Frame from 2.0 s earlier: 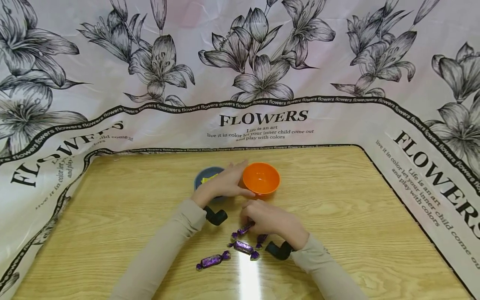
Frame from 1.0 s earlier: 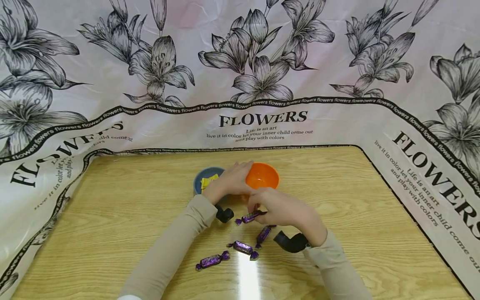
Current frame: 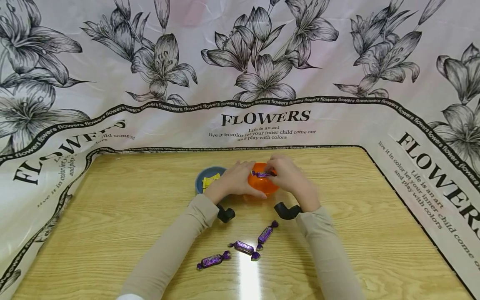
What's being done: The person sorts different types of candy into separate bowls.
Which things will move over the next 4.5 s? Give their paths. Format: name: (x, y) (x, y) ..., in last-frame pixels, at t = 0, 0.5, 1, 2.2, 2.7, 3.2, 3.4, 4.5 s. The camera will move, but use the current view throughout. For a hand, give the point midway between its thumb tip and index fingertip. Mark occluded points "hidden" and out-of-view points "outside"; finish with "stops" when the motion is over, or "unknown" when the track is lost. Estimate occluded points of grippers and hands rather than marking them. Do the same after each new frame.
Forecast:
right hand: (270, 175) (264, 178) (265, 179) (266, 179) (256, 185) (232, 220) (223, 244) (220, 255)

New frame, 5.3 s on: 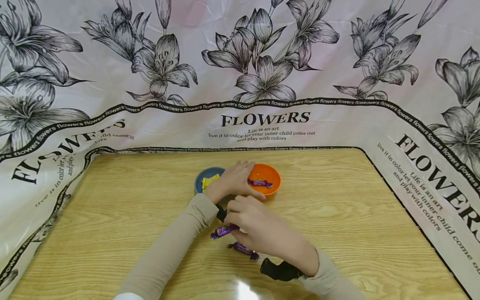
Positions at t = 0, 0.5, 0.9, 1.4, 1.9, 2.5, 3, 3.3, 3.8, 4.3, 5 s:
purple wrapped candy: (225, 230) (261, 183) (261, 183) (259, 186) stops
purple wrapped candy: (265, 235) (265, 235) (265, 235) (265, 235) (265, 235) (265, 235) (265, 235) (265, 236) (265, 236) (266, 225) (265, 183)
right hand: (234, 228) (265, 186) (268, 184) (265, 188) (265, 187) (263, 193) (268, 223) (269, 231) (270, 233) (271, 225) (272, 184)

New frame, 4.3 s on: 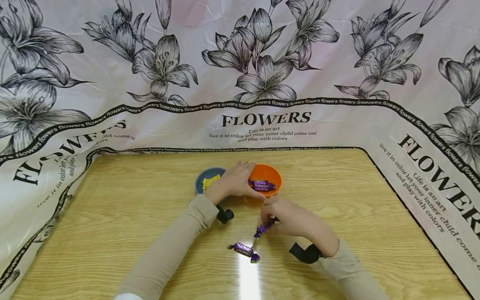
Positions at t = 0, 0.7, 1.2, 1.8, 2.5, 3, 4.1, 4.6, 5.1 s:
purple wrapped candy: (266, 226) (265, 183) (262, 179) stops
purple wrapped candy: (244, 249) (244, 249) (244, 249) (244, 249) (244, 249) (244, 249) (244, 249) (246, 246) (253, 219)
right hand: (271, 225) (272, 185) (268, 179) (268, 181) (268, 180) (260, 183) (252, 250) (254, 246) (258, 218)

